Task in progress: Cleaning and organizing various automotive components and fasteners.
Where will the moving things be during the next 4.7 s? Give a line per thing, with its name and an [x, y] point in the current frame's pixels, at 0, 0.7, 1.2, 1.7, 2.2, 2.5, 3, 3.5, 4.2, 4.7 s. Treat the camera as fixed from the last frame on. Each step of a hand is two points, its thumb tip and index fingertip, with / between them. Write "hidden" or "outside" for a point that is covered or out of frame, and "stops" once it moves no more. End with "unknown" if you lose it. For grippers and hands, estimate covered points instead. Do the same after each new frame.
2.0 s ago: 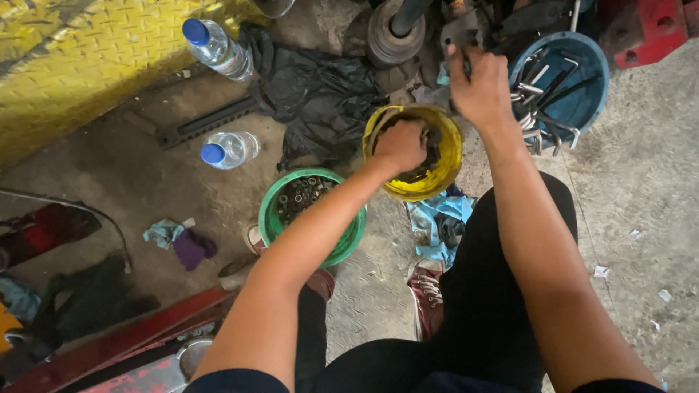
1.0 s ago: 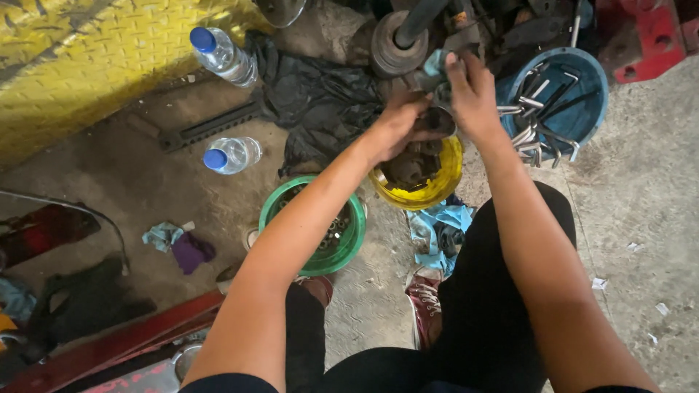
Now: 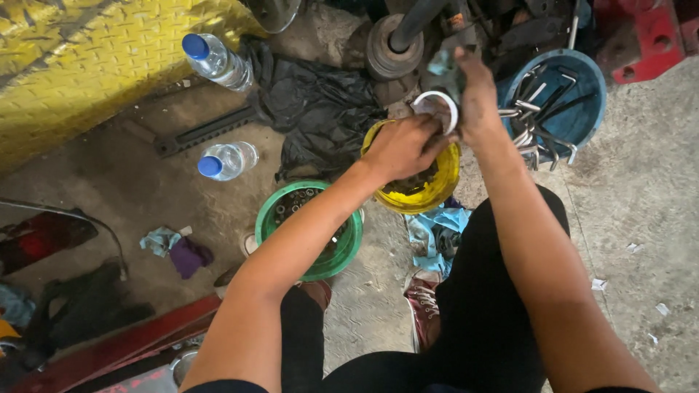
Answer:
dirty light blue rag: [441, 68] [435, 89] [384, 92] [407, 74] [400, 75] [406, 79] [395, 85] [373, 67] [409, 104] [405, 119]
shiny metal bearing ring: [435, 112] [422, 104] [422, 107] [422, 111] [414, 119] [423, 103] [417, 102] [408, 100] [396, 97] [397, 107]
left hand: [451, 138]/[439, 127] [410, 87]/[415, 122] [382, 89]/[415, 77] [396, 96]/[419, 122] [393, 103]/[420, 103] [427, 106]/[418, 137] [430, 121]/[428, 132] [350, 81]/[396, 62] [377, 71]/[394, 110] [380, 62]/[379, 74]
right hand: [460, 50]/[442, 58] [440, 66]/[419, 67] [393, 108]/[382, 83] [435, 69]/[424, 68] [421, 77]/[413, 72] [433, 66]/[413, 73] [425, 62]/[406, 69] [384, 110]/[367, 87] [420, 70]/[405, 74] [409, 78]/[399, 79]

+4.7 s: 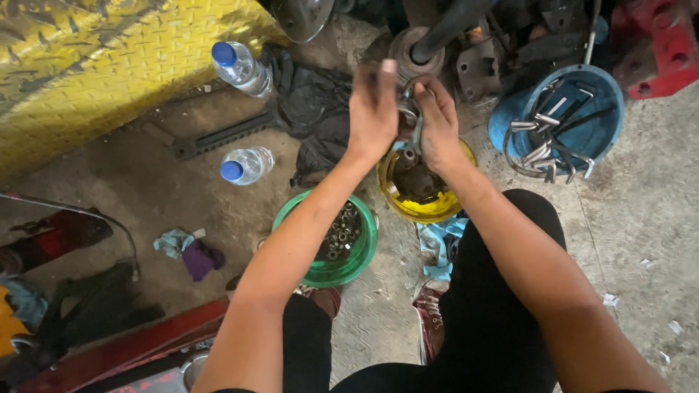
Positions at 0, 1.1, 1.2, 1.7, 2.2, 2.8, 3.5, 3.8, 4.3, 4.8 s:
dirty light blue rag: [414, 127] hidden hidden hidden hidden hidden [460, 97] [467, 96] [429, 100] hidden
left hand: [391, 69]/[389, 81] [440, 135]/[424, 122] [440, 133]/[428, 124] [397, 77]/[423, 86] [391, 76]/[435, 74] [381, 58]/[433, 52] [398, 55]/[424, 49] [428, 81]/[440, 35] [392, 48]/[421, 39] [423, 93]/[420, 93]
right hand: [420, 86]/[410, 87] [439, 141]/[447, 137] [445, 136]/[457, 131] [418, 120]/[410, 98] [417, 107]/[398, 81] [429, 111]/[417, 60] [481, 86]/[462, 65] [498, 71]/[484, 53] [422, 99]/[418, 81] [440, 168]/[441, 158]

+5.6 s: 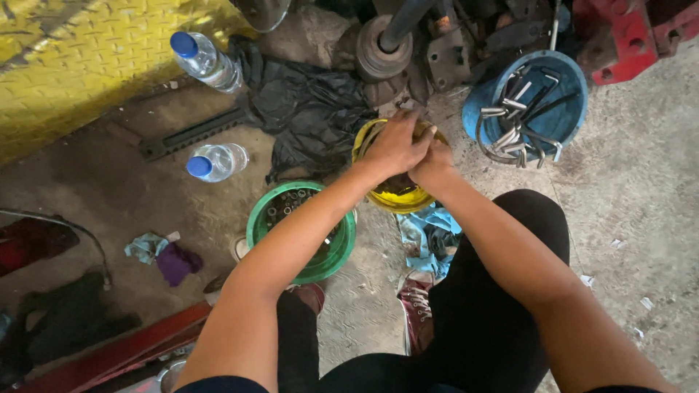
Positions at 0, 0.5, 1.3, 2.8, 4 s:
dirty light blue rag: hidden [436, 108] [415, 92] [413, 68] hidden
left hand: [433, 128]/[418, 107] [414, 108]/[419, 112] [385, 76]/[399, 89] [409, 88]/[403, 71] [407, 93]/[407, 86]
right hand: [409, 157]/[407, 134] [418, 128]/[418, 117] [426, 56]/[411, 74] [426, 64]/[419, 69] [429, 58]/[435, 87]

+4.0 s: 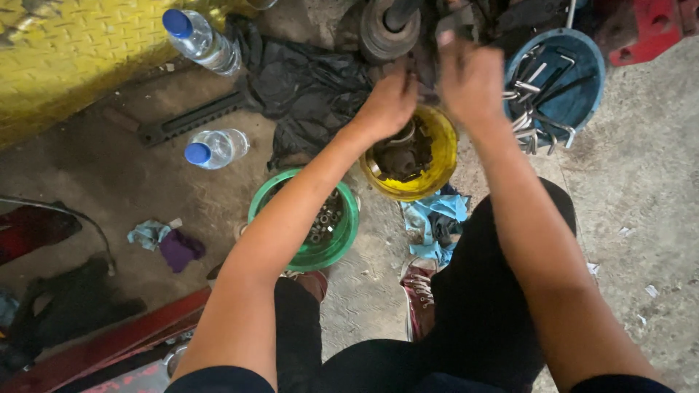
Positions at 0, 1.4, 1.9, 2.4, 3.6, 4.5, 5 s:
dirty light blue rag: hidden [444, 67] [442, 68] [451, 62] [406, 59] [396, 103] [398, 108]
dark cylindrical metal sleeve: [400, 135] hidden hidden [411, 121] [386, 91] [384, 134] [382, 119]
left hand: [415, 81]/[415, 73] [407, 159]/[417, 156] [405, 162]/[428, 146] [423, 131]/[424, 114] [354, 55]/[392, 61] [371, 59]/[388, 67] [361, 60]/[385, 79]
right hand: [439, 43]/[445, 74] [421, 62]/[438, 58] [421, 64]/[436, 57] [431, 51]/[442, 61] [413, 65]/[402, 46] [395, 105]/[391, 74] [400, 111]/[392, 62]

